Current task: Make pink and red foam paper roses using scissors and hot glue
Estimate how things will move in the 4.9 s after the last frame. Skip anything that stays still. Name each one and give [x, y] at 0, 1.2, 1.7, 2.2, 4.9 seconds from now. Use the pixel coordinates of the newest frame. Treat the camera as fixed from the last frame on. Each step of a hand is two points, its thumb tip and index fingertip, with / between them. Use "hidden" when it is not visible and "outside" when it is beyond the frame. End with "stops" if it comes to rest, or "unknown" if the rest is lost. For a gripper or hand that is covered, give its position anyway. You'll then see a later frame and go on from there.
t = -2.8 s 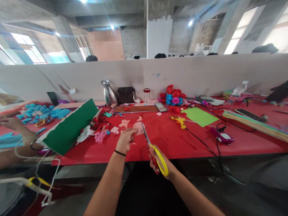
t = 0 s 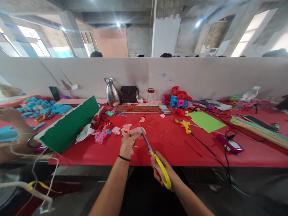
scissors with yellow and red handles: [155, 158] [155, 158] [155, 158] [152, 143] [132, 146]
pink foam petal piece: [137, 132] [135, 135] [135, 135] [132, 133] [109, 141]
left hand: [142, 134]/[138, 136] [136, 132]/[134, 133] [137, 134]/[133, 135] [134, 131]/[132, 132] [108, 141]/[104, 142]
right hand: [151, 155]/[149, 159] [151, 155]/[150, 158] [150, 155]/[149, 158] [151, 147]/[153, 142] [136, 153]/[136, 141]

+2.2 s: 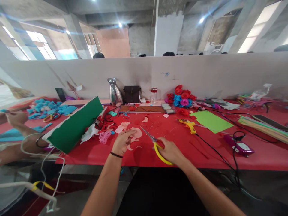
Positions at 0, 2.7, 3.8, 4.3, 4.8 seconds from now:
scissors with yellow and red handles: [156, 144] [136, 147] [146, 116] stops
yellow hot glue gun: [189, 125] [189, 125] [189, 125] [184, 118] [174, 115]
pink foam petal piece: [135, 133] [113, 141] [159, 129] [153, 125] [153, 126]
pink foam rose with red center: [123, 127] [123, 127] [152, 113] [145, 110] [146, 110]
left hand: [137, 131]/[135, 132] [112, 141]/[108, 142] [159, 125]/[156, 126] [153, 122]/[150, 124] [153, 124]/[150, 125]
right hand: [155, 147]/[156, 142] [140, 153]/[139, 142] [180, 126]/[182, 127] [184, 123]/[184, 122] [169, 117]/[169, 118]

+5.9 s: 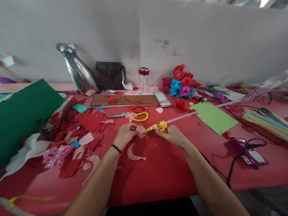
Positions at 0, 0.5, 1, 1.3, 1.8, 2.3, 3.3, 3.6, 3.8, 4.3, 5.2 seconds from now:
yellow hot glue gun: [159, 127] [162, 125] [179, 120] [182, 121] stops
pink foam petal piece: [140, 131] [141, 131] [145, 131] [145, 129] [153, 116] [153, 117] [150, 118] [151, 118] [151, 120] [152, 121] hidden
pink foam rose with red center: [131, 116] [131, 117] [133, 116] [135, 119] [137, 114] [145, 116] [146, 118] [145, 119] [144, 119] [146, 120] [145, 117]
left hand: [138, 133]/[138, 130] [139, 132]/[138, 130] [141, 129]/[141, 129] [142, 128]/[142, 129] [140, 121]/[141, 127] [146, 123]/[145, 131] [145, 124]/[145, 121] [144, 125]/[144, 119] [144, 124]/[144, 119] [146, 126]/[149, 122] [143, 125]/[147, 122]
right hand: [156, 131]/[161, 137] [158, 129]/[167, 136] [178, 117]/[184, 119] [145, 127]/[143, 125] [157, 113]/[155, 116] [156, 113]/[153, 116] [152, 123]/[150, 119] [146, 123]/[148, 118] [145, 124]/[145, 118] [144, 126]/[143, 123] [142, 126]/[141, 120]

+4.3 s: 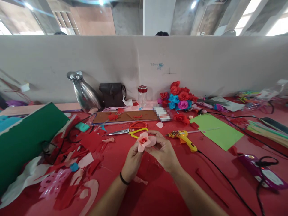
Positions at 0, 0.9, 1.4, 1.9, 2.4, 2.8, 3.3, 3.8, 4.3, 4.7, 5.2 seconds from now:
pink foam rose with red center: [145, 141] [144, 137] [145, 139] [143, 142] [139, 140] [140, 139] [140, 137] [139, 137] [138, 135] [134, 132] [142, 134]
left hand: [146, 145]/[150, 141] [143, 144]/[147, 141] [140, 143]/[141, 143] [138, 145]/[138, 136] [141, 147]/[141, 136] [140, 149]/[139, 134] [142, 145]/[141, 145] [142, 144]/[141, 144] [140, 141]/[138, 143] [138, 140]/[135, 142] [142, 144]/[140, 143]
right hand: [143, 147]/[143, 144] [142, 146]/[141, 140] [142, 146]/[142, 141] [143, 147]/[141, 144] [143, 147]/[140, 147] [142, 146]/[138, 145] [142, 144]/[142, 150] [140, 144]/[140, 150] [143, 143]/[142, 141] [142, 147]/[142, 152] [191, 141]/[193, 138]

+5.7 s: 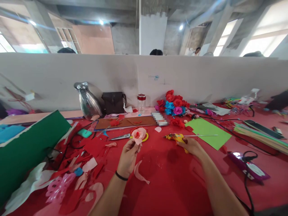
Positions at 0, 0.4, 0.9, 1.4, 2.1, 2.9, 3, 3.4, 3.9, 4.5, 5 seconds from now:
yellow hot glue gun: [180, 139] [178, 132] [164, 143] [163, 143] [179, 135] [184, 140] stops
pink foam rose with red center: [139, 136] [136, 134] [138, 137] [142, 137] [140, 136] [118, 128] [116, 128] [122, 130] [117, 130] [114, 130] [117, 130]
crescent-shaped pink foam scrap: [138, 175] [138, 175] [138, 175] [138, 175] [138, 175] [138, 175] [138, 175] [141, 164] [150, 164] stops
left hand: [141, 143]/[139, 143] [140, 142]/[137, 143] [142, 143]/[139, 145] [144, 144]/[142, 145] [142, 143]/[139, 144] [124, 137]/[121, 138] [120, 137]/[117, 137] [122, 138]/[120, 138] [119, 137]/[116, 138] stops
right hand: [178, 142]/[183, 146] [175, 138]/[176, 139] [158, 148]/[158, 148] [156, 148]/[154, 144] [172, 137]/[175, 146] [147, 152]/[144, 152] [139, 166]/[136, 158] [149, 163]/[145, 168] [144, 137]/[141, 136] [133, 131]/[132, 129] [131, 129]/[131, 128]

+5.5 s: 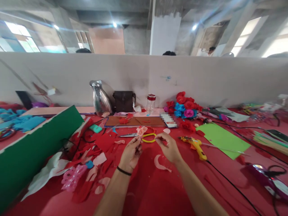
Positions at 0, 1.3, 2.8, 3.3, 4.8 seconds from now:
pink foam rose with red center: [142, 131] [151, 136] [147, 131] stops
left hand: [143, 139]/[140, 140] [152, 144]/[148, 145] [150, 140]/[150, 139] stops

